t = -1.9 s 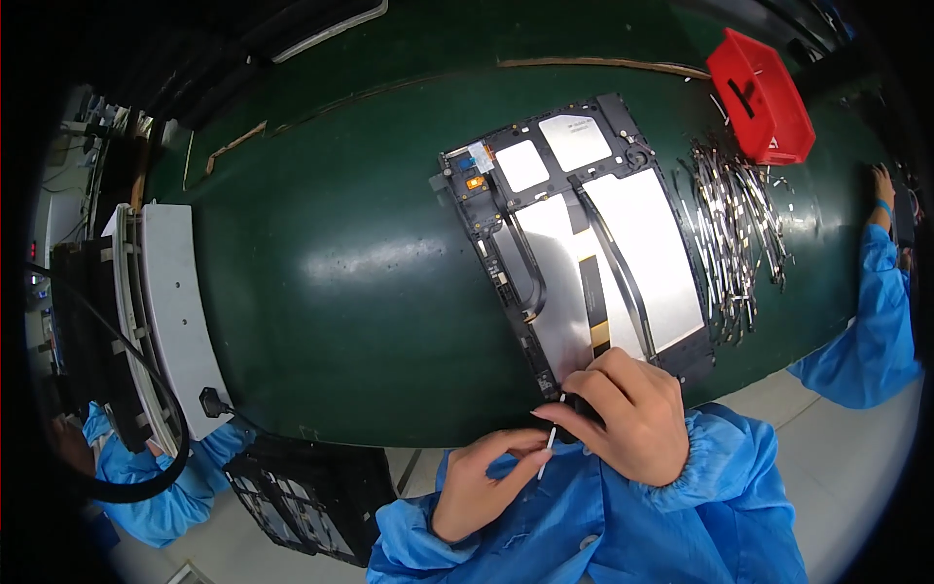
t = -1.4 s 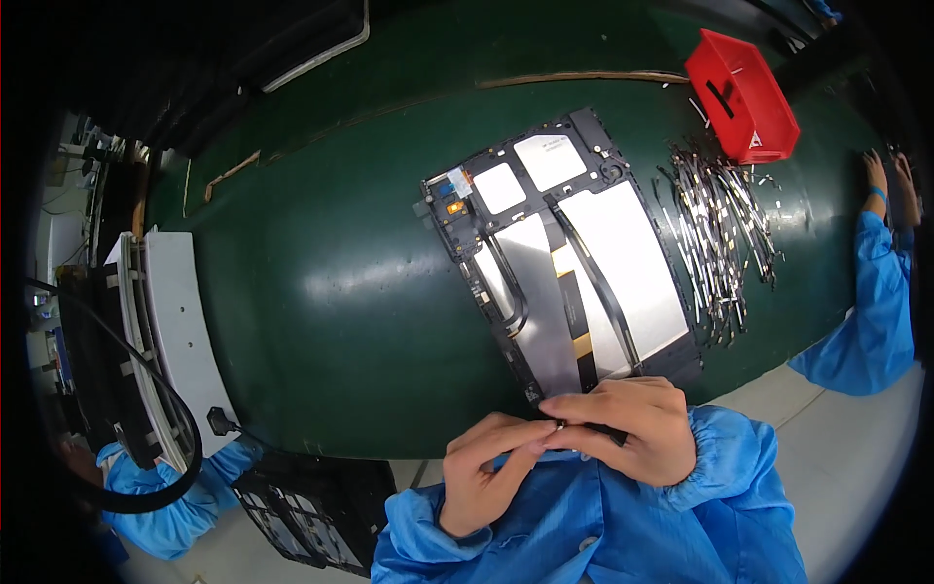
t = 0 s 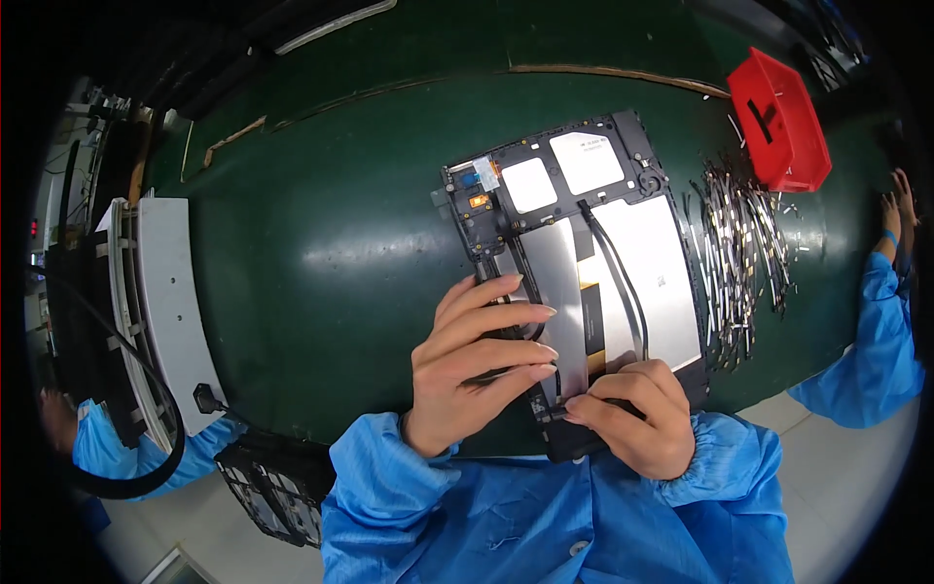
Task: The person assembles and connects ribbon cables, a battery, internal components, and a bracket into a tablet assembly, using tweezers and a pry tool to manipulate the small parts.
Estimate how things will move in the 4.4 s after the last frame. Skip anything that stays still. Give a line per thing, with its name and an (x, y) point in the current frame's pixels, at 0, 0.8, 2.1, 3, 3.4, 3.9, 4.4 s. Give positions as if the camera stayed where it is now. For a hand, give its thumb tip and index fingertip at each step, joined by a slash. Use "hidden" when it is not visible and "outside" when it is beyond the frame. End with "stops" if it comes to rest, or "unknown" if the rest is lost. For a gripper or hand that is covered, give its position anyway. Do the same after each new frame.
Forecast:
open black tablet with silver panels: (581, 270) (581, 270) (581, 270) (577, 282) (608, 196) outside outside
thin black ribbon cable: (537, 371) (566, 354) (563, 319) (556, 309) (547, 155) outside outside
left hand: (544, 368)/(547, 353) (570, 328)/(567, 322) (567, 372)/(548, 278) (552, 429)/(503, 362) (489, 403)/(411, 273) outside (548, 36)/(551, 30)
right hand: (590, 427)/(581, 401) (588, 430)/(571, 408) (580, 445)/(582, 412) (663, 365)/(700, 295) (719, 367)/(715, 309) (748, 335)/(743, 335) (729, 313)/(746, 311)

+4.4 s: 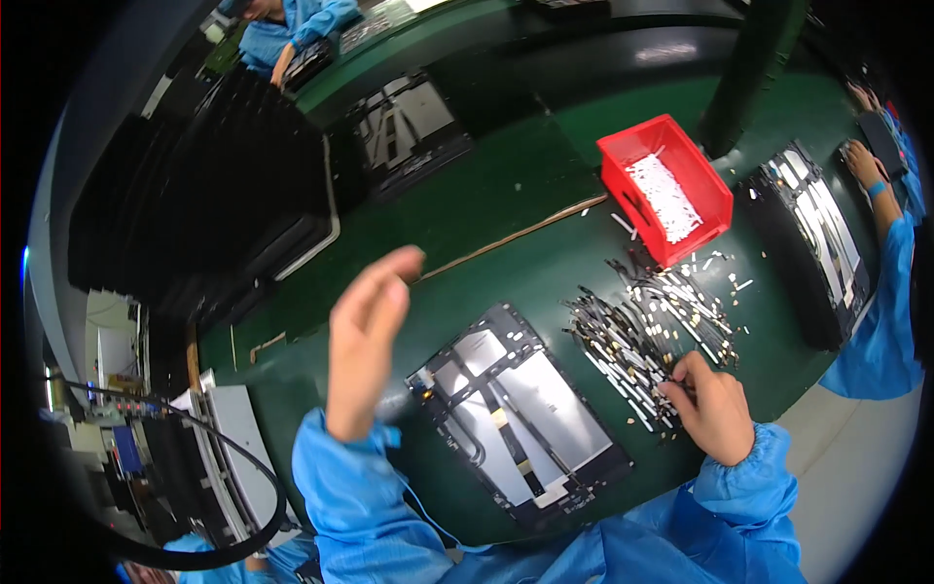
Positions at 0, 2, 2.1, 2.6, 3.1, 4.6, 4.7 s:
thin black ribbon cable: hidden (591, 437) (585, 439) (545, 434) (546, 432) (516, 501) (499, 540)
left hand: (403, 284)/(415, 259) (487, 542)/(510, 504) (485, 539)/(511, 504) (487, 508)/(481, 495) (513, 498)/(491, 487) (501, 507)/(492, 497) (488, 527)/(490, 514)
right hand: (667, 388)/(686, 378) (545, 482)/(550, 478) (542, 483)/(549, 478) (536, 495)/(530, 482) (539, 496)/(534, 483) (531, 507)/(520, 495) (518, 521)/(511, 509)

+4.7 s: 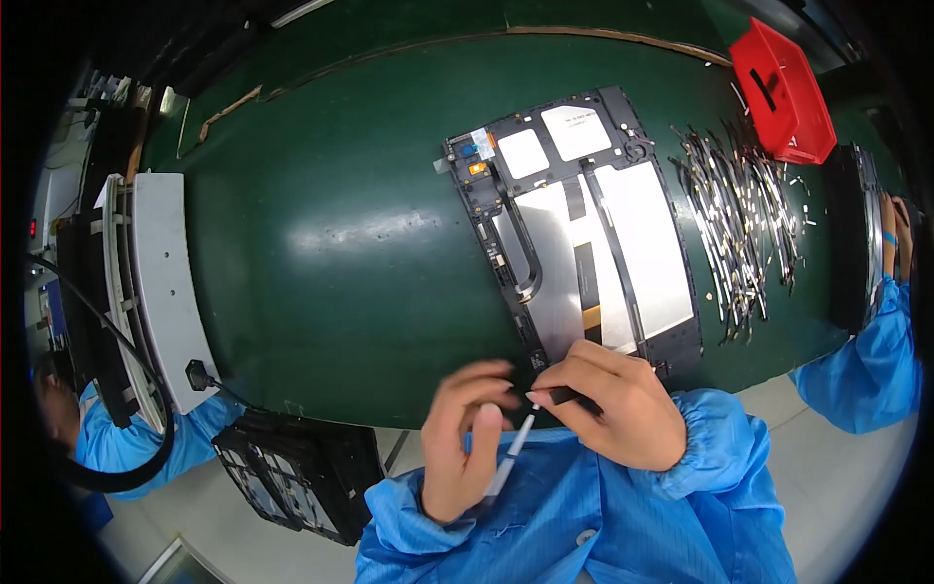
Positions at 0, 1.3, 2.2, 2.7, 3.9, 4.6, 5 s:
thin black ribbon cable: (522, 429) (558, 394) (570, 373) (554, 348) (558, 310) (557, 304) (558, 298)
white adhesive backing strip: (511, 456) (533, 403) (825, 143) hidden hidden hidden hidden
left hand: (501, 406)/(506, 385) (510, 398)/(511, 385) (543, 370)/(548, 361) (547, 335)/(552, 323) (567, 290)/(564, 280) (566, 282)/(561, 274) (563, 282)/(560, 273)
right hand: (553, 402)/(550, 382) (573, 407)/(565, 380) (847, 154)/(846, 146) (607, 389)/(596, 362) (591, 390)/(574, 364) (591, 389)/(574, 365) (587, 382)/(574, 364)

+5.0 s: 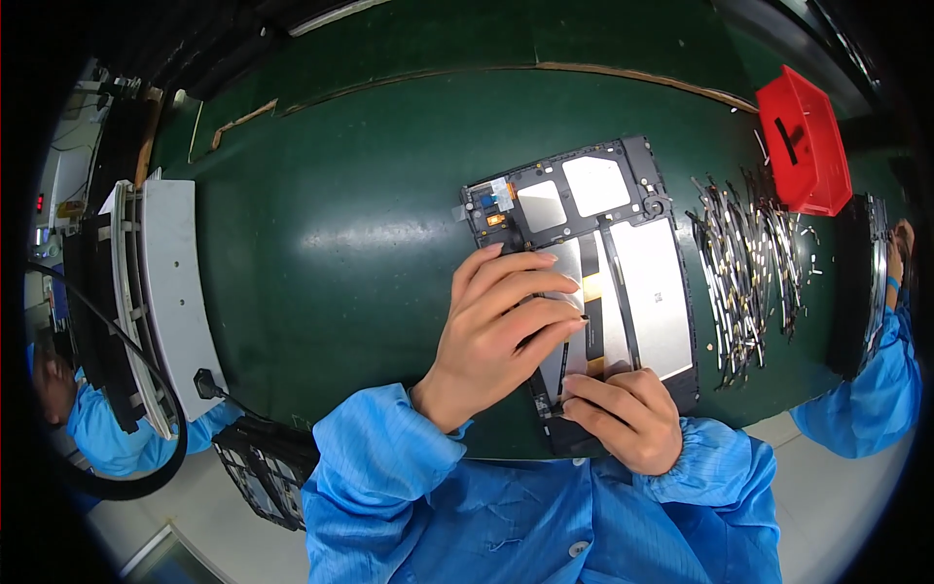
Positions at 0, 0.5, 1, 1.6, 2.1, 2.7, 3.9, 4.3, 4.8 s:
open black tablet with silver panels: (587, 285) (587, 285) (587, 285) (587, 285) (580, 294) (576, 305) outside outside outside
stack of open black tablets: (864, 282) (864, 282) (864, 282) (864, 282) (864, 282) (864, 282) (864, 282) (864, 282) (836, 271)
thin black ribbon cable: (566, 350) (571, 316) (570, 321) (578, 336) (578, 336) (605, 341) hidden hidden hidden
left hand: (571, 328)/(569, 320) (570, 343)/(574, 287) (561, 359)/(569, 291) (553, 363)/(501, 273) (572, 439)/(545, 382) (531, 414)/(479, 349) outside (855, 264)/(841, 215) (838, 325)/(817, 290)
right hand: (586, 420)/(575, 404) (584, 417)/(578, 400) (574, 432)/(579, 397) (567, 483)/(601, 385) (640, 392)/(684, 322) (674, 372)/(695, 337) (762, 396)/(750, 395) (839, 420)/(839, 395) (861, 364)/(847, 351)

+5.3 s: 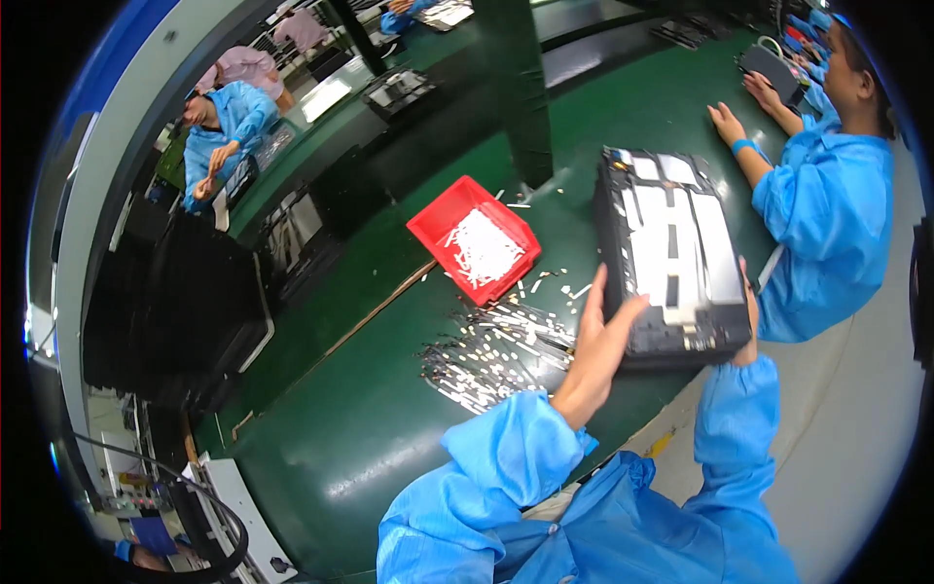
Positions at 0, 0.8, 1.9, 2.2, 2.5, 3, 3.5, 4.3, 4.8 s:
stack of open black tablets: (671, 255) (388, 466) (398, 455) (376, 454) stops
thin black ribbon cable: hidden hidden (513, 348) (497, 370) (432, 546) (406, 536) (403, 537) (411, 479) (401, 475)
left hand: (642, 293)/(609, 270) (383, 550)/(381, 533) (381, 539)/(379, 509) (345, 557)/(332, 525) (410, 550)/(411, 529) (401, 564)/(388, 529) outside/(405, 552) (396, 547)/(403, 541) (408, 538)/(397, 536)
right hand: (739, 261)/(707, 255) (466, 444)/(442, 421) (531, 404)/(550, 392) (541, 388)/(561, 384) (448, 542)/(453, 529) (415, 559)/(414, 547) (409, 544)/(398, 531) stops

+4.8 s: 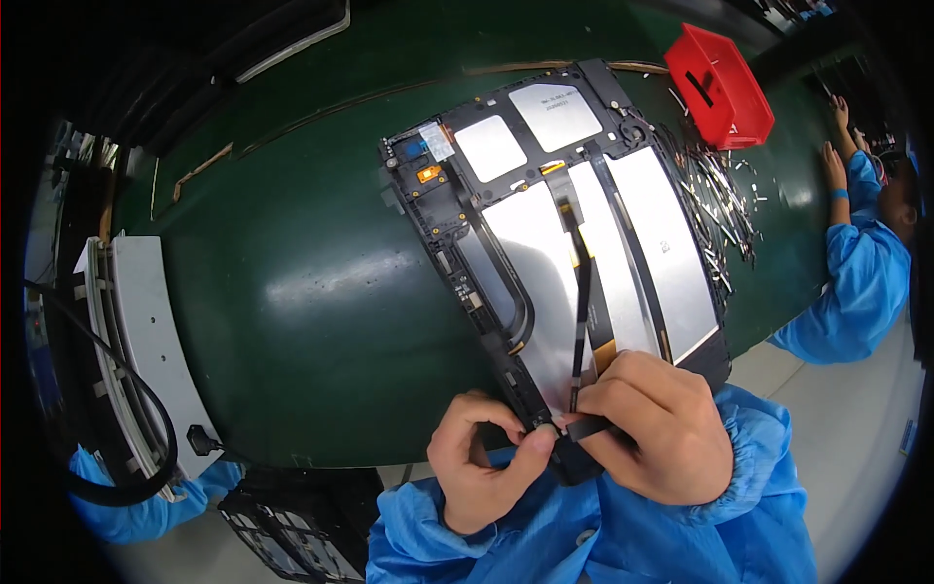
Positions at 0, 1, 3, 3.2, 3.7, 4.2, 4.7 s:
thin black ribbon cable: (582, 310) (514, 316) (484, 440) (549, 377) (534, 381) (547, 390) (558, 368)
left hand: (541, 428)/(515, 423) (534, 427)/(512, 429) (537, 405)/(523, 400) (545, 388)/(537, 376) (536, 385)/(532, 373) (547, 391)/(535, 373) (553, 351)/(557, 323)
right hand: (578, 433)/(586, 403) (578, 434)/(582, 419) (738, 251)/(723, 215) (619, 441)/(605, 422) (603, 432)/(583, 410) (605, 436)/(583, 417) (605, 439)/(578, 419)

